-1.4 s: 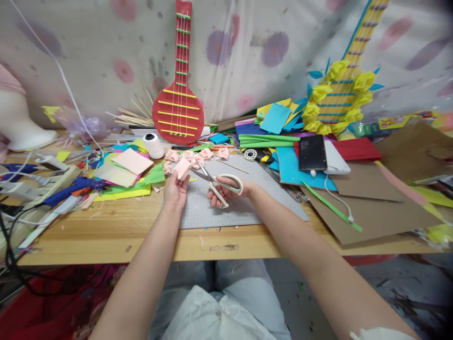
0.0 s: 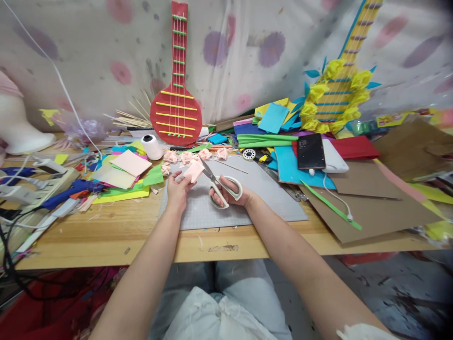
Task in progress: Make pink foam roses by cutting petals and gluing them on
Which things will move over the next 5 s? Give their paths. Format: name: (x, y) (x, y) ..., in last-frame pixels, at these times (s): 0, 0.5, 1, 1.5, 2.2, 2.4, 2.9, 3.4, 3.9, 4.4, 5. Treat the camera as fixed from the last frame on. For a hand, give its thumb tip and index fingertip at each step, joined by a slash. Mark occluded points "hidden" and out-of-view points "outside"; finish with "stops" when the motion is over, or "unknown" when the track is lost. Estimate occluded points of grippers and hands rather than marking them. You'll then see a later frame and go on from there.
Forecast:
white-handled scissors: (218, 184) (219, 182) (219, 182) (220, 171) (223, 168) (219, 171) (210, 177) (211, 178) (210, 179) (211, 181) (213, 184)
folded pink foam piece: (194, 171) (196, 172) (194, 174) (203, 188) (198, 175) (193, 171) (188, 164) (188, 163) (192, 164) (191, 168) (193, 172)
left hand: (191, 175)/(180, 173) (195, 175)/(183, 174) (192, 176)/(180, 175) (199, 189)/(193, 177) (205, 179)/(202, 175) (197, 174)/(195, 170) (191, 164)/(189, 164) (194, 166)/(191, 165) (199, 168)/(194, 169) (197, 171)/(195, 170) (197, 175)/(196, 173)
right hand: (218, 174)/(211, 196) (219, 171)/(211, 192) (219, 173)/(217, 191) (208, 185)/(214, 179) (206, 175)/(215, 173) unknown

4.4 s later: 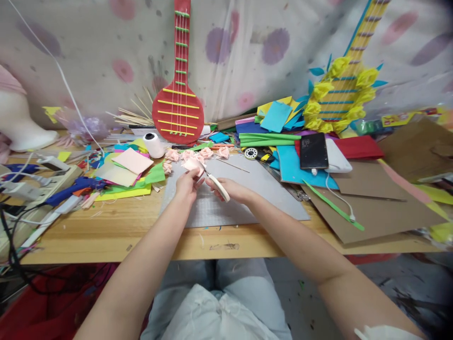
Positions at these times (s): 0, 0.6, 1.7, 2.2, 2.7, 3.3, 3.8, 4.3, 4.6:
white-handled scissors: (212, 179) (215, 183) (219, 180) (219, 181) (221, 182) (224, 183) (219, 177) (225, 165) (226, 166)
folded pink foam piece: (193, 166) (194, 170) (200, 170) (200, 172) (199, 173) (198, 174) (203, 171) (205, 170) (210, 172)
left hand: (199, 170)/(196, 169) (199, 174)/(198, 172) (205, 173)/(204, 172) (204, 175)/(203, 173) (203, 178)/(202, 175) (202, 178)/(201, 175) (208, 174)/(211, 169) (204, 177)/(205, 166) (206, 168)/(210, 169)
right hand: (203, 180)/(211, 191) (208, 187)/(217, 195) (214, 184)/(221, 193) (214, 183)/(222, 193) (217, 187)/(226, 194) (222, 187)/(230, 195) (214, 169)/(212, 180) (210, 170)/(216, 170) (211, 171)/(220, 167)

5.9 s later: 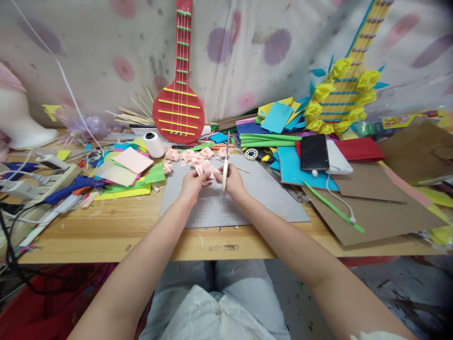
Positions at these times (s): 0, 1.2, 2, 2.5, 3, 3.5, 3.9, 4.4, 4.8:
white-handled scissors: (226, 167) (226, 168) (224, 169) (225, 170) (218, 177) (218, 178) (217, 177) (217, 179) (218, 181)
folded pink foam piece: (205, 170) (206, 173) (208, 173) (201, 169) (196, 164) (198, 165) stops
left hand: (212, 172)/(209, 171) (216, 178)/(213, 174) (210, 170)/(208, 171) (207, 170)/(203, 170) (202, 163)/(198, 162) (203, 166)/(201, 165) (203, 166)/(200, 165) (202, 168)/(200, 167) (201, 170)/(200, 168)
right hand: (214, 173)/(220, 170) (214, 175)/(219, 171) (213, 175)/(219, 172) (215, 171)/(221, 174) (211, 183)/(218, 189) (210, 181)/(216, 190) (211, 180)/(217, 188) (210, 184)/(217, 190) (213, 187)/(220, 191)

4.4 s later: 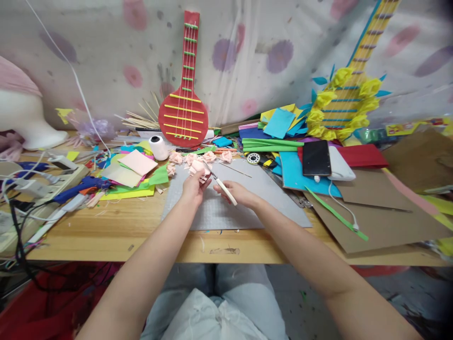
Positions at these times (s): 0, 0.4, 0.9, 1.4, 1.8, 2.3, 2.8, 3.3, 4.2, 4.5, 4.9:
white-handled scissors: (219, 182) (220, 184) (224, 185) (224, 184) (224, 183) (227, 185) (231, 187) (230, 184) (229, 175) (228, 186) (229, 184)
folded pink foam piece: (199, 169) (199, 171) (203, 170) (204, 170) (204, 169) (205, 172) (208, 175) (210, 177) (209, 176) (206, 174) (207, 173)
left hand: (204, 171)/(203, 170) (204, 173)/(203, 171) (207, 174)/(207, 173) (210, 174)/(210, 172) (209, 173)/(207, 172) (209, 175)/(207, 174) (213, 177)/(209, 176) (215, 180)/(212, 178) (216, 179)/(212, 177) stops
right hand: (212, 186)/(219, 193) (215, 190)/(222, 194) (219, 190)/(223, 198) (219, 187)/(224, 194) (218, 186)/(225, 193) (222, 189)/(229, 196) (226, 191)/(234, 198) (225, 189)/(233, 196) (219, 180)/(225, 184) (225, 198)/(232, 197) (223, 190)/(229, 196)

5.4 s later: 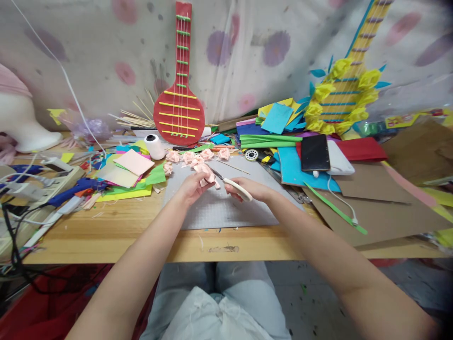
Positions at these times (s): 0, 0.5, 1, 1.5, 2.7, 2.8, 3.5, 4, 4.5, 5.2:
white-handled scissors: (227, 182) (226, 182) (226, 183) (224, 182) (228, 185) (228, 186) (226, 187) (224, 187) (226, 187) (228, 168)
right hand: (222, 187)/(229, 195) (221, 187)/(227, 195) (220, 192)/(230, 195) (219, 188)/(226, 195) (223, 192)/(231, 197) (223, 193)/(233, 198) (222, 192)/(229, 199) (219, 192)/(227, 198) (223, 192)/(232, 200) (216, 180)/(223, 175)

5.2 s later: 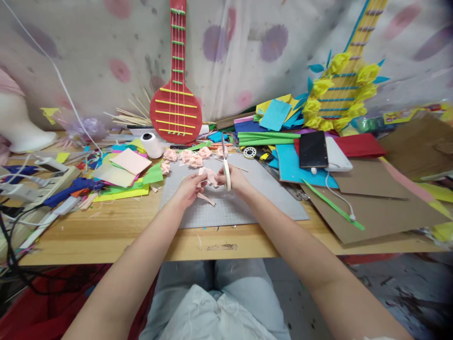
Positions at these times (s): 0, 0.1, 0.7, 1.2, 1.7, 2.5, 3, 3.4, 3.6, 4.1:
white-handled scissors: (226, 166) (232, 166) (234, 167) (236, 171) (241, 170) (232, 169) (229, 169) (232, 170) stops
folded pink foam piece: (210, 176) (215, 175) (221, 180) (225, 182) (229, 181) (216, 176) stops
bunch of pink foam trimmings: hidden (201, 171) (212, 176) (208, 176) (192, 182) (163, 191) stops
left hand: (209, 174)/(205, 176) (205, 174)/(201, 176) (210, 172)/(211, 166) (202, 168)/(204, 161) (222, 185)/(222, 177) (204, 174)/(203, 165) (216, 173)/(214, 174) (216, 174)/(215, 176) (215, 173)/(215, 175) (219, 175)/(218, 177)
right hand: (213, 178)/(220, 173) (220, 177)/(226, 171) (225, 181)/(229, 176) (229, 184)/(231, 178) (233, 182)/(236, 177) (219, 179)/(224, 175) (214, 178)/(223, 174) (217, 180)/(226, 175) stops

